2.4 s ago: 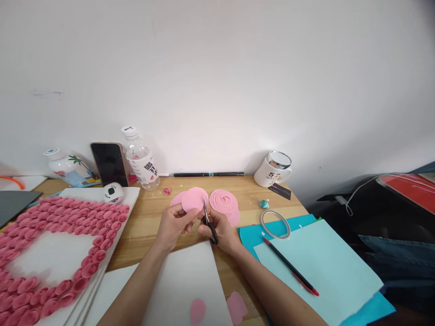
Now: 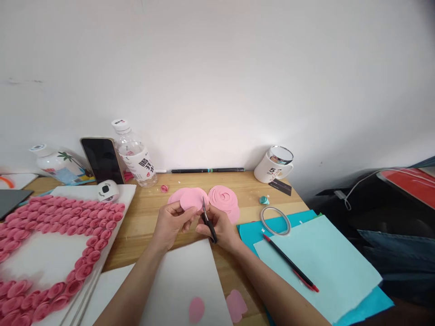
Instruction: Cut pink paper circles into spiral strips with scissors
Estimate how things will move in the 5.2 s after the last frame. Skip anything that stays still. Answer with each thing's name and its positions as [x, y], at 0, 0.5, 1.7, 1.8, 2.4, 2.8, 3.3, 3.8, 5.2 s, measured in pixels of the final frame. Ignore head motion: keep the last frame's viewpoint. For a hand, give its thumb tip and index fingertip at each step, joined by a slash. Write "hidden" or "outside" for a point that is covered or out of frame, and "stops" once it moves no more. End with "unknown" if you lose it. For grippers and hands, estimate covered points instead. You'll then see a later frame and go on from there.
left hand: [197, 208]/[194, 215] [196, 207]/[189, 216] [200, 209]/[193, 219] [200, 209]/[193, 219] [197, 207]/[191, 217] [196, 206]/[191, 215] [197, 208]/[190, 218] [196, 207]/[190, 218] [202, 209]/[196, 224]

